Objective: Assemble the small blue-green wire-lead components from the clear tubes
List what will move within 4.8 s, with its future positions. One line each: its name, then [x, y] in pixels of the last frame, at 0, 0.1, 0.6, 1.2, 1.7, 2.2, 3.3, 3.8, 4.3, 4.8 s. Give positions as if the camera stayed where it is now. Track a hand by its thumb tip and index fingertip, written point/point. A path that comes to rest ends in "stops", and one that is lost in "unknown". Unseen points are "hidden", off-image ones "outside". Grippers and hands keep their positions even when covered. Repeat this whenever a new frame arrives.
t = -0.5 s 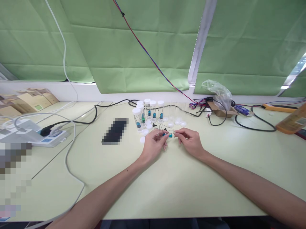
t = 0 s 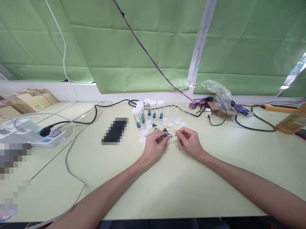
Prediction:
right hand: [176, 132]/[177, 137] [176, 131]/[178, 138] [176, 130]/[177, 133] [176, 132]/[176, 132] [174, 134]/[179, 139] [175, 132]/[180, 140] [175, 133]/[176, 136] [175, 132]/[179, 139] [175, 133]/[176, 133] [177, 134]/[174, 131]

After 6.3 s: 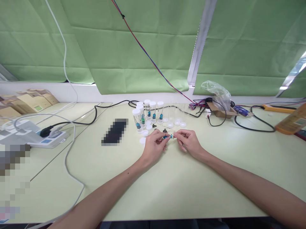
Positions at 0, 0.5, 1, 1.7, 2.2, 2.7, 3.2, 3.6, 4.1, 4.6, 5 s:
right hand: [174, 133]/[176, 139] [175, 133]/[174, 129] [175, 134]/[175, 137] [174, 133]/[177, 140] [174, 134]/[175, 136] [176, 134]/[174, 135] [175, 136]/[177, 144] [175, 134]/[179, 145] [175, 134]/[174, 133] [175, 135]/[174, 136] [175, 134]/[176, 139]

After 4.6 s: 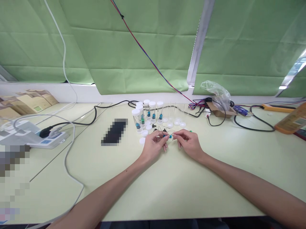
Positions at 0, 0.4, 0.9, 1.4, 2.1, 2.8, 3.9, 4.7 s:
right hand: [174, 135]/[173, 136] [174, 134]/[175, 139] [174, 134]/[179, 141] stops

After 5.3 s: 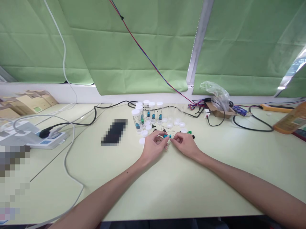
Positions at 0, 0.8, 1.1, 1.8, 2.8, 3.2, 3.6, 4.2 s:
blue-green wire-lead component: [165, 136] [166, 136] [161, 131] [159, 131] [161, 133] [163, 134] [166, 135] [170, 135]
left hand: [170, 137]/[168, 136] [170, 137]/[166, 133] [166, 132]/[162, 133] [164, 130]/[161, 131] [166, 132]/[162, 134] [166, 132]/[162, 135] [166, 133]/[164, 133] [169, 136]/[168, 135]
right hand: [171, 139]/[176, 144] [173, 140]/[173, 141] [179, 132]/[177, 132] [180, 135]/[177, 131] [179, 133]/[175, 136] [178, 134]/[176, 137] [179, 131]/[176, 133] [176, 133]/[174, 132]

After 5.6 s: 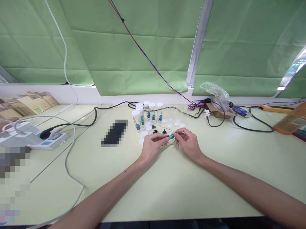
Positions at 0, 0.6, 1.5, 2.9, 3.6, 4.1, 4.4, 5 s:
blue-green wire-lead component: [172, 137] [171, 137] [169, 138] [168, 142] stops
right hand: [174, 134]/[175, 135] [174, 135]/[173, 136] [173, 137]/[170, 136] [172, 137]/[172, 139] [171, 139]/[170, 138] [171, 138]/[171, 141] [172, 137]/[175, 144] [173, 136]/[177, 146]

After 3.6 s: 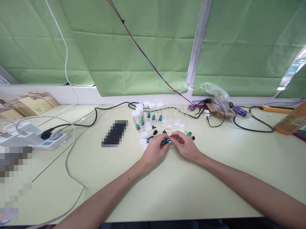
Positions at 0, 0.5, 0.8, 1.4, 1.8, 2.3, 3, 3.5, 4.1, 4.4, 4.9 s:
right hand: [171, 140]/[170, 139] [171, 138]/[171, 141] [172, 137]/[175, 144] [173, 136]/[177, 146] [171, 140]/[170, 141] [171, 139]/[179, 146] [171, 141]/[168, 137] [171, 140]/[171, 143] [173, 136]/[180, 148] [172, 138]/[171, 141] [172, 141]/[171, 141]

